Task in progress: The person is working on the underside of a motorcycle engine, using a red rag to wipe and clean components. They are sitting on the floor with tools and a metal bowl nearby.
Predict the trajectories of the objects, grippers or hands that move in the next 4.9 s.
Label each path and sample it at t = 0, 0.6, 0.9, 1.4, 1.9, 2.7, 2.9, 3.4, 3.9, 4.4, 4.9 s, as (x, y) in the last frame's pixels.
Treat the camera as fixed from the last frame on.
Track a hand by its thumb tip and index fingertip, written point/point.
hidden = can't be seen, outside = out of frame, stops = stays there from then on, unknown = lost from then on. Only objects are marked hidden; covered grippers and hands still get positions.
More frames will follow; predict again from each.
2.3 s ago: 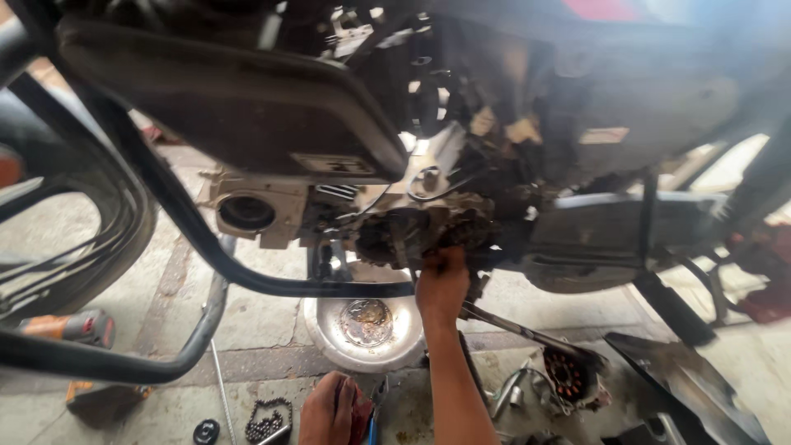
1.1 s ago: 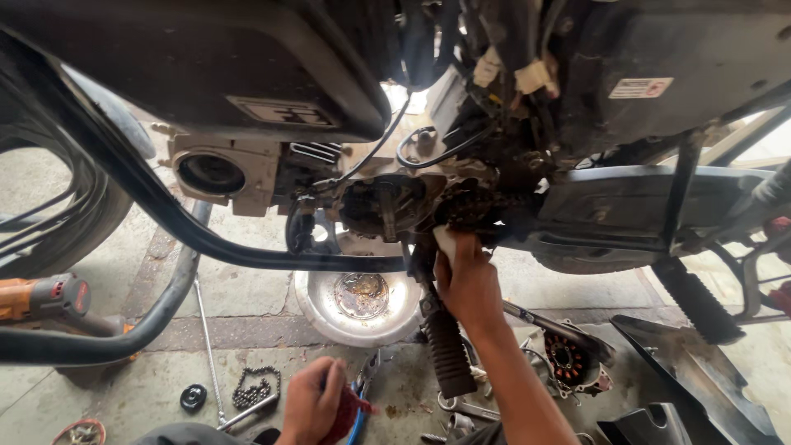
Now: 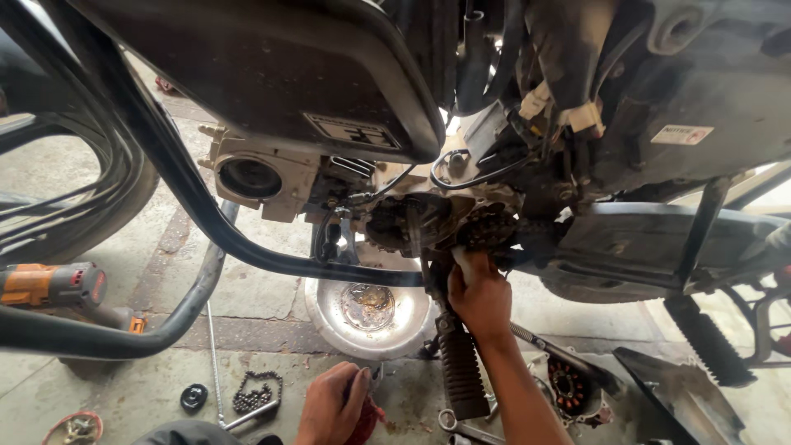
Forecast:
red rag: (366, 423) (368, 420) (376, 419) (373, 423) (374, 416) (374, 415) (382, 415) (369, 420) (388, 415) (354, 405) (360, 406)
left hand: (364, 371)/(355, 389) (366, 374)/(359, 390) (374, 376)/(364, 391) (368, 377)/(358, 393) (368, 375)/(360, 390) (369, 372)/(361, 388) (374, 375)/(367, 390) (368, 372)/(357, 387) (369, 383)/(376, 394) (347, 351)/(349, 377) (356, 353)/(355, 378)
right hand: (455, 266)/(460, 251) (450, 264)/(457, 249) (453, 264)/(464, 248) (451, 262)/(463, 248) (453, 261)/(464, 247) (455, 260)/(465, 248) (452, 267)/(466, 252) (452, 266)/(462, 253) (384, 403)/(378, 385) (455, 273)/(461, 253) (459, 260)/(459, 251)

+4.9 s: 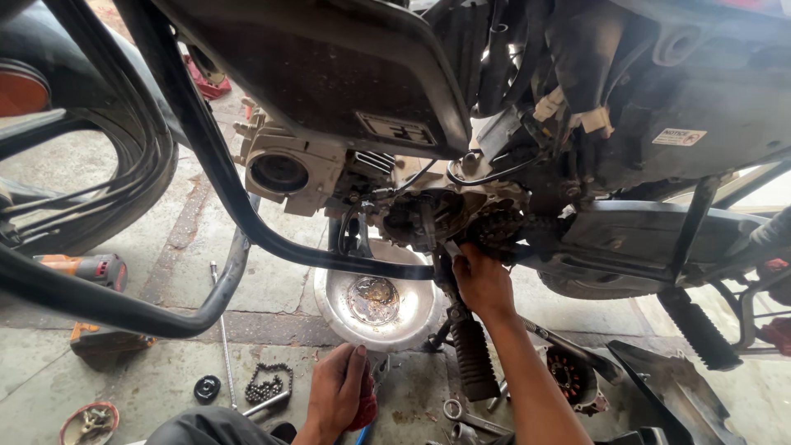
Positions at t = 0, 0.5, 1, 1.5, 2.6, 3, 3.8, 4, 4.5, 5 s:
red rag: (366, 398) (366, 402) (365, 401) (366, 401) (369, 404) (381, 390) (367, 388) stops
right hand: (460, 258)/(460, 249) (445, 250)/(453, 251) (451, 249)/(459, 252) (448, 253)/(451, 244) (447, 253)/(451, 246) (449, 257)/(455, 257) (442, 253)/(450, 255) (454, 252)/(461, 255) (455, 258)/(463, 257) (454, 260)/(461, 260)

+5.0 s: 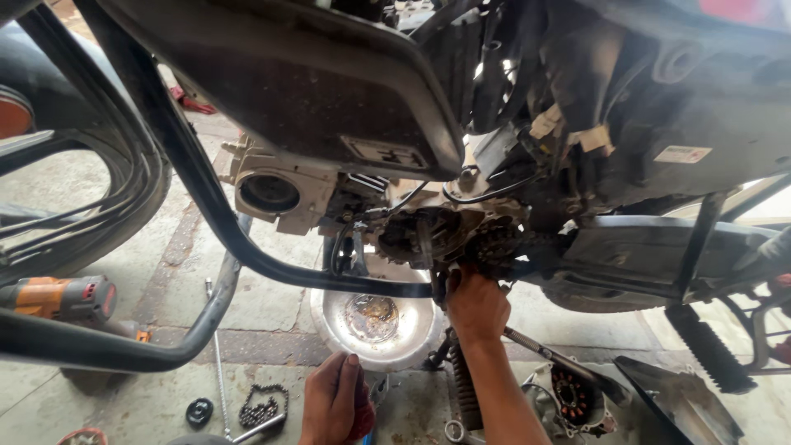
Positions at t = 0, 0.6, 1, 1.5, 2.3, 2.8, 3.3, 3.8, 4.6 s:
right hand: (453, 274)/(460, 274) (451, 274)/(454, 267) (449, 276)/(453, 275) (446, 273)/(450, 268) (451, 275)/(456, 272) (450, 274)/(456, 274) (449, 271)/(452, 267) (451, 270)/(457, 272) (474, 266)/(482, 286)

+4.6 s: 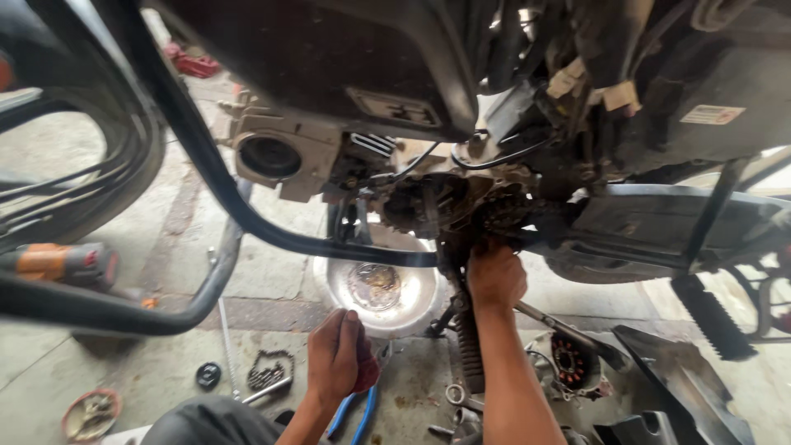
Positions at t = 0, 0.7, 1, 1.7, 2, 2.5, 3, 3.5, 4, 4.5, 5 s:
red rag: (366, 367) (396, 370) (381, 389) (346, 372) (348, 376) (335, 373) (342, 329) (340, 332) (345, 329) (346, 333) (347, 336)
flat metal scraper blade: hidden hidden hidden (402, 240) (406, 240) (388, 257) hidden hidden hidden hidden hidden
left hand: (352, 311)/(358, 336) (380, 358)/(389, 365) (371, 346)/(375, 367) (335, 318)/(342, 349) (336, 321)/(342, 352) (331, 318)/(330, 348) (358, 280)/(347, 275) (355, 308)/(347, 305) stops
right hand: (478, 236)/(485, 256) (407, 379)/(412, 371) (399, 406)/(400, 399) (401, 246)/(395, 260) (410, 238)/(400, 252) (381, 264)/(378, 265) (404, 243)/(412, 247) (386, 239)/(392, 237) (395, 243)/(404, 248) (398, 239)/(399, 232) (397, 239)/(398, 234)

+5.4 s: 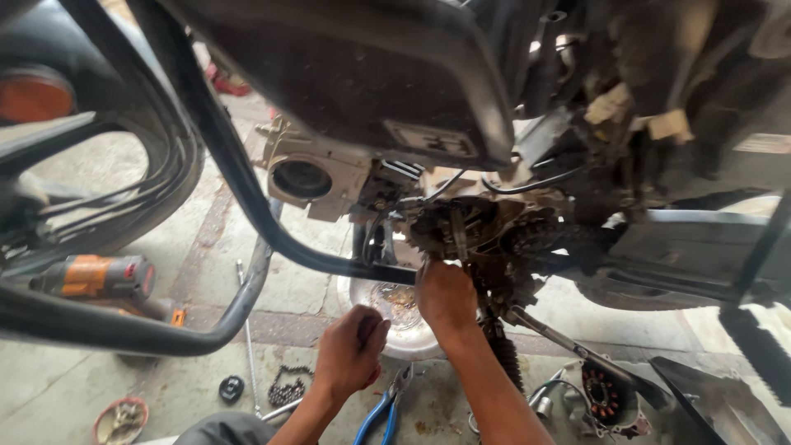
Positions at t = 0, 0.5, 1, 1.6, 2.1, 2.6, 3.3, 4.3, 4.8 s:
red rag: (371, 351) (365, 366) (321, 340) (259, 302) (255, 300) (253, 300) (365, 349) (484, 275) (499, 290)
flat metal scraper blade: hidden (383, 384) (418, 269) (427, 258) (415, 255) (407, 255) (405, 313) (506, 286) (511, 291)
left hand: (383, 325)/(374, 324) (361, 314)/(370, 327) (380, 274)/(374, 265) (328, 262)/(322, 258) (327, 267)/(321, 255) (332, 266)/(324, 255) (378, 306)/(361, 268) (468, 271)/(493, 237) (478, 289)/(501, 254)
right hand: (422, 259)/(430, 274) (381, 378)/(380, 391) (417, 275)/(410, 290) (426, 256)/(420, 277) (417, 255)/(416, 282) (409, 256)/(402, 282) (411, 328)/(417, 315) (507, 310)/(512, 300) (509, 307)/(512, 297)

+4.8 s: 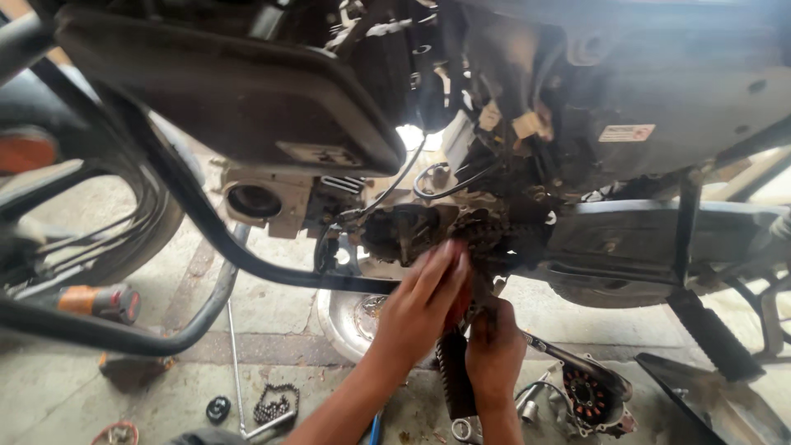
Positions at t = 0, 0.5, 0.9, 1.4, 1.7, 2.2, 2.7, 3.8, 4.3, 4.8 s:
red rag: (461, 294) (454, 261) (366, 410) (372, 407) (378, 402) (388, 401) (380, 401) (379, 398) (383, 399) (386, 404)
flat metal scraper blade: (482, 297) (474, 288) (451, 273) (457, 263) (459, 264) hidden hidden hidden hidden hidden
left hand: (443, 296)/(459, 260) (442, 277)/(445, 254) (363, 368)/(358, 371) (361, 394)/(368, 390) (367, 394)/(373, 389) (377, 398)/(381, 393) (368, 395)/(371, 390) (366, 393)/(370, 388) (371, 395)/(376, 390) (373, 398)/(378, 394)
right hand: (481, 313)/(484, 303) (478, 310)/(482, 302) (458, 284)/(462, 283) (462, 272)/(468, 273) (462, 274)/(468, 270) (445, 274)/(452, 279) (450, 268)/(453, 262) (454, 272)/(455, 262) (450, 271)/(451, 263) (445, 270)/(443, 262)

